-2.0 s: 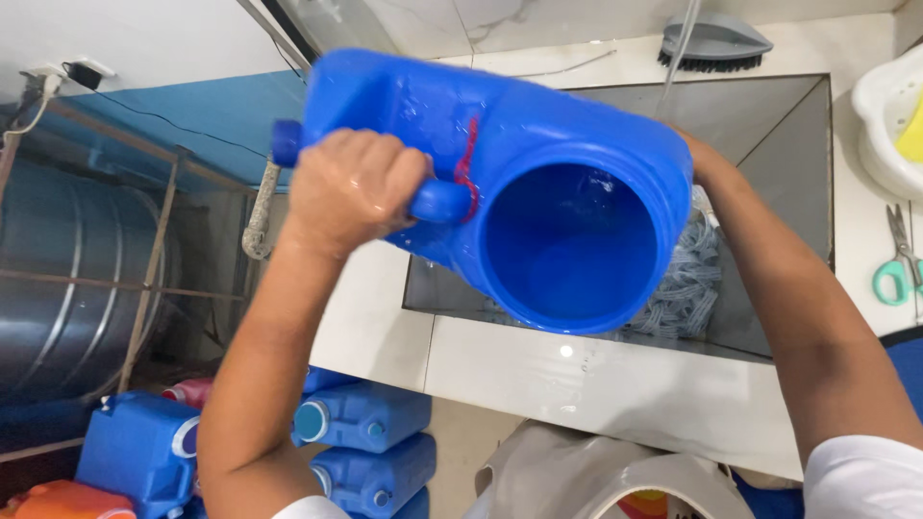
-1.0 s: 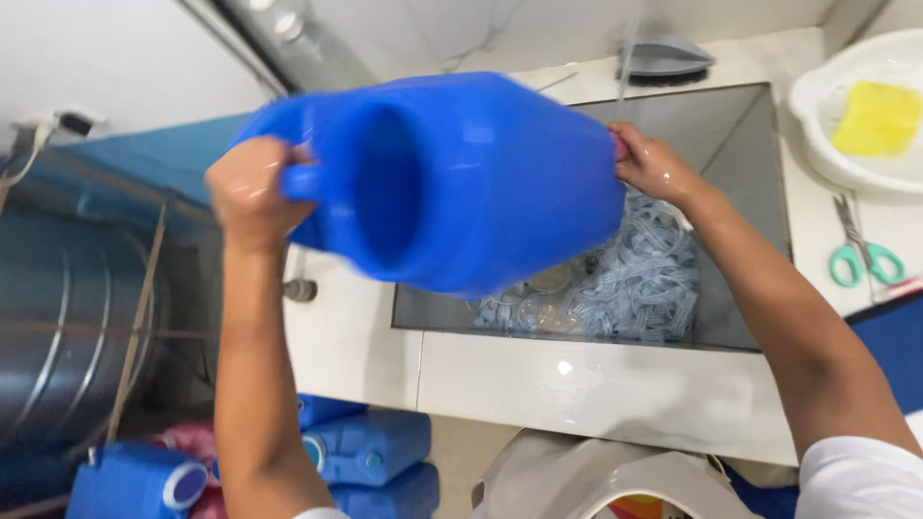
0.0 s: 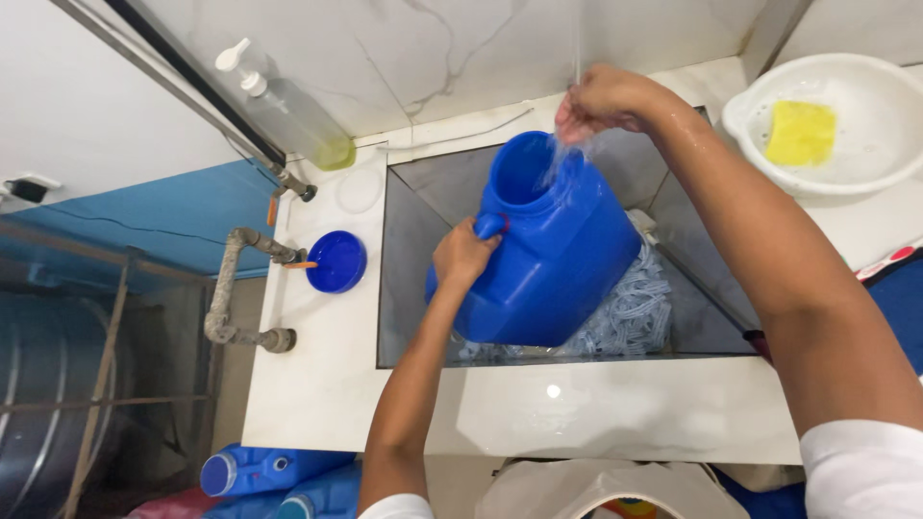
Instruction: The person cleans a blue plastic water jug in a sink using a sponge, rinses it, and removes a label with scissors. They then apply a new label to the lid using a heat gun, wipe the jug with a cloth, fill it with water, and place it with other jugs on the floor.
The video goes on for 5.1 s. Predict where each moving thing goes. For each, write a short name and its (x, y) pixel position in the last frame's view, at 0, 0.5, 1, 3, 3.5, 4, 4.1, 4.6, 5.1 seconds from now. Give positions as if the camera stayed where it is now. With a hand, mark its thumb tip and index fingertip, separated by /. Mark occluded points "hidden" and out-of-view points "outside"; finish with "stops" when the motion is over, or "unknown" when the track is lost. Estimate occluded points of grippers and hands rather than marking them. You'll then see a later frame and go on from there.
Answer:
large blue water jug: (537, 252) (571, 234) (567, 243) (507, 170) (585, 140) (640, 143) (642, 144) (626, 152) (638, 182)
orange valve lever: (300, 265) (300, 265) (300, 265) (300, 265) (300, 265) hidden hidden hidden (269, 241)
left hand: (501, 236)/(484, 225) (565, 186)/(542, 185) (464, 250)/(478, 266) (341, 260)/(368, 250) (299, 143)/(301, 128) (312, 227)/(311, 215) (314, 229)/(308, 215) (274, 214)/(276, 209) (276, 225)/(246, 216)
right hand: (571, 96)/(562, 119) (570, 129)/(566, 126) (553, 203)/(558, 155) unknown

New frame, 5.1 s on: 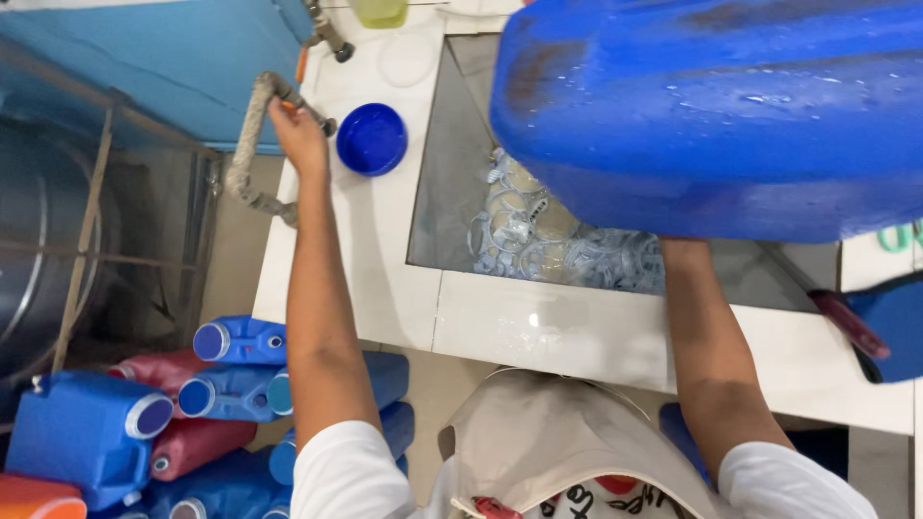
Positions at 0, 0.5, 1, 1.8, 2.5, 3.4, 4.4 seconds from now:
large blue water jug: (714, 115) (703, 130) (694, 126) (695, 111) (722, 96) outside outside
orange valve lever: (288, 107) (289, 107) hidden hidden (333, 138) stops
left hand: (298, 90)/(263, 72) (296, 97)/(266, 74) (299, 103)/(267, 78) (342, 93)/(315, 74) (442, 43)/(503, 1) (755, 170)/(751, 43) outside
right hand: (677, 147)/(659, 146) (668, 145)/(650, 143) (663, 141)/(647, 138) (667, 123)/(650, 118) (732, 102)/(709, 92) outside outside

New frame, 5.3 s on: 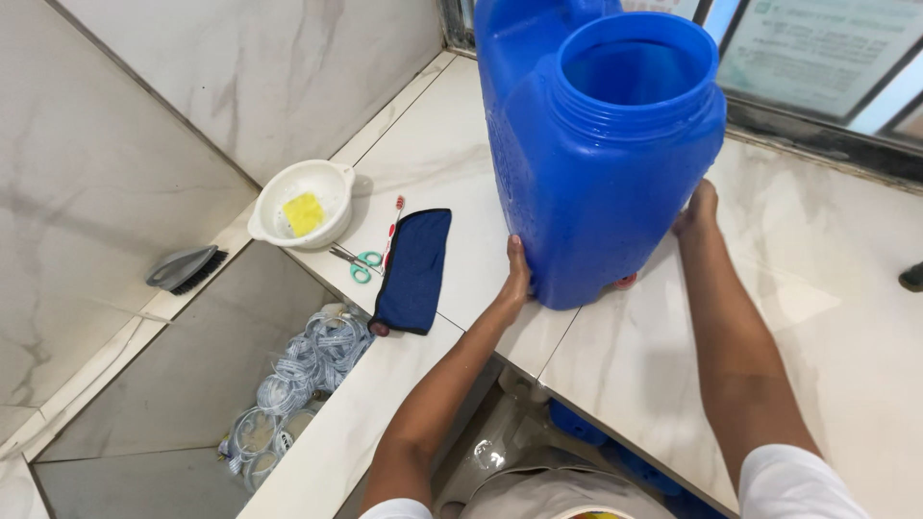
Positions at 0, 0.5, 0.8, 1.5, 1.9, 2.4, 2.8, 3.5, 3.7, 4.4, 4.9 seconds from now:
large blue water jug: (598, 159) (606, 153) (564, 160) stops
round blue jug lid: outside outside outside outside outside (165, 318) (216, 313) (178, 297) (185, 303) (163, 294) (237, 331)
left hand: (517, 237)/(513, 238) (529, 237)/(520, 236) (526, 250)/(514, 238) (192, 451)/(189, 441) (167, 482)/(170, 476) (255, 333)/(254, 321) (231, 297)/(243, 289) (189, 300)/(195, 291) (199, 295)/(212, 285) (224, 342)/(221, 317) (246, 333)/(251, 337)
right hand: (704, 144)/(684, 136) (663, 97)/(642, 93) (709, 231)/(707, 226) (343, 293)/(335, 293) (227, 252)/(229, 256) (211, 259)/(217, 272) (191, 271)/(195, 283) (249, 333)/(232, 322) (253, 331)/(221, 290) (265, 318)/(246, 321) (229, 312)/(223, 314)

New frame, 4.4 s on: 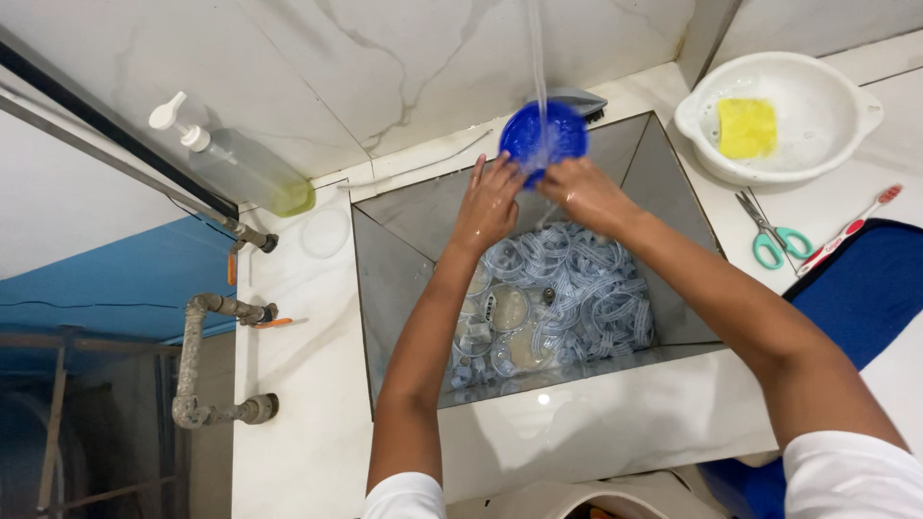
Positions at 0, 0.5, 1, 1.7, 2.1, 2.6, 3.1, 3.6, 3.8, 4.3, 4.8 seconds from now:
round blue jug lid: (544, 138) (553, 210) (552, 245) outside outside outside outside outside outside outside outside
left hand: (509, 196)/(524, 171) (520, 195)/(523, 201) (527, 215)/(527, 221) (866, 418)/(869, 416) outside outside outside outside outside outside outside
right hand: (558, 199)/(540, 189) (533, 171)/(521, 166) (899, 368)/(909, 346) outside outside outside unknown

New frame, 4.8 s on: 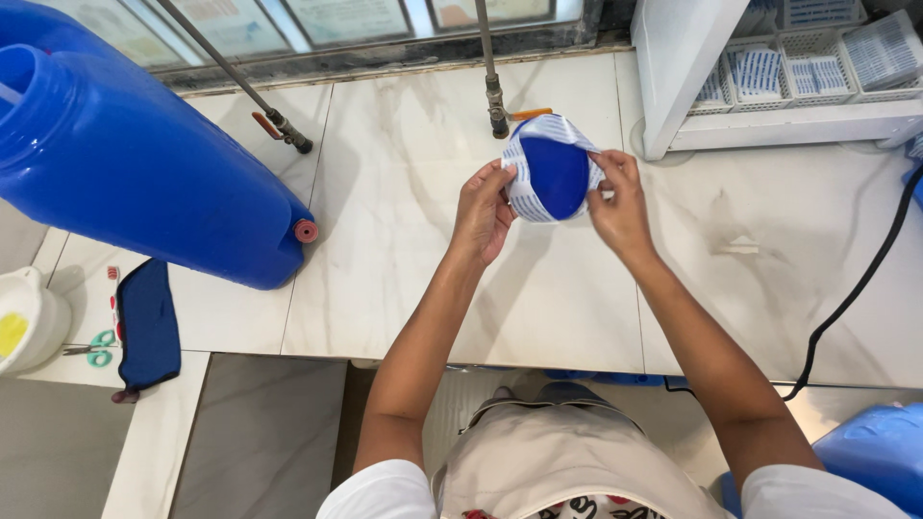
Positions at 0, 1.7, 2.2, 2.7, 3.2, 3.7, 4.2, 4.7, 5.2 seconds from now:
round blue jug lid: (552, 172) (565, 147) (523, 139) (472, 134) (427, 131) (413, 137) (424, 127) (434, 140) (433, 141)
large printed shrink label band: (549, 167) (558, 147) (526, 139) (477, 134) (429, 129) (413, 136) (423, 162) (401, 145) (405, 146)
red and black heat gun: hidden hidden hidden (843, 68) (609, 203) (600, 209) (630, 197) (642, 176) (614, 175)
left hand: (510, 166)/(521, 160) (547, 159)/(554, 154) (512, 130)/(521, 124) (462, 120)/(466, 110) (410, 121)/(410, 113) (390, 133)/(390, 129) (371, 137)/(382, 129) (388, 150)/(397, 135) (395, 152)/(404, 134)
right hand: (593, 190)/(586, 155) (710, 15)/outside unknown

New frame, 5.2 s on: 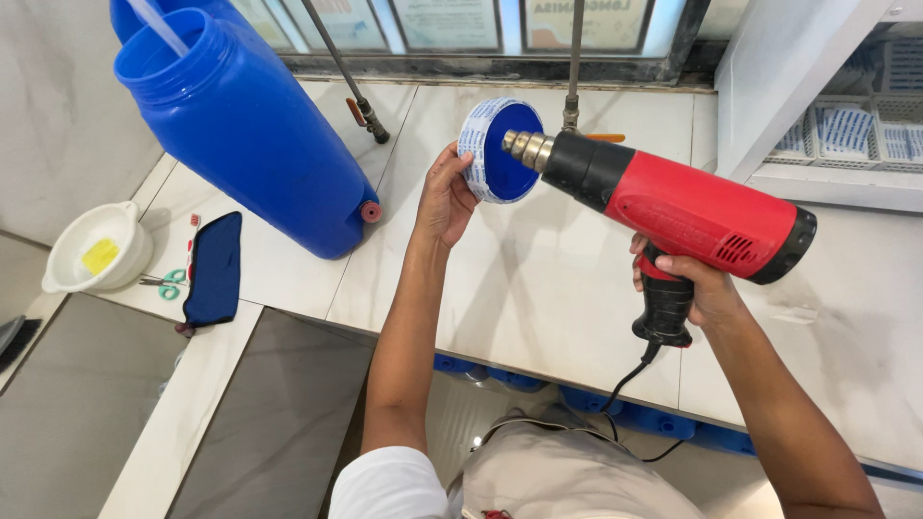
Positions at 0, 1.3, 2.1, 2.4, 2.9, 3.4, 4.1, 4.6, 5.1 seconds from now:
round blue jug lid: (503, 148) (479, 155) (463, 153) (460, 174) (426, 205) stops
large printed shrink label band: (476, 148) (481, 143) (462, 149) (455, 170) (426, 208) (432, 216) stops
red and black heat gun: (675, 209) (656, 253) (667, 232) (615, 215) (674, 224) outside (895, 233) (573, 191) (541, 212)
small printed shrink label: hidden hidden hidden hidden hidden (809, 140) (675, 187) (394, 229) (395, 212)
left hand: (465, 153)/(476, 139) (453, 154)/(476, 143) (499, 201)/(514, 181) (500, 222)/(513, 205) (485, 224)/(481, 204) (813, 154)/(816, 140) (658, 193)/(650, 177) (401, 235)/(393, 240) (410, 220)/(405, 211)
right hand: (662, 264)/(645, 243) (636, 299)/(640, 282) (640, 279)/(640, 258) (598, 263)/(596, 245) (656, 271)/(647, 255) outside (884, 300)/(851, 261) (582, 233)/(559, 219) (544, 253)/(532, 234)

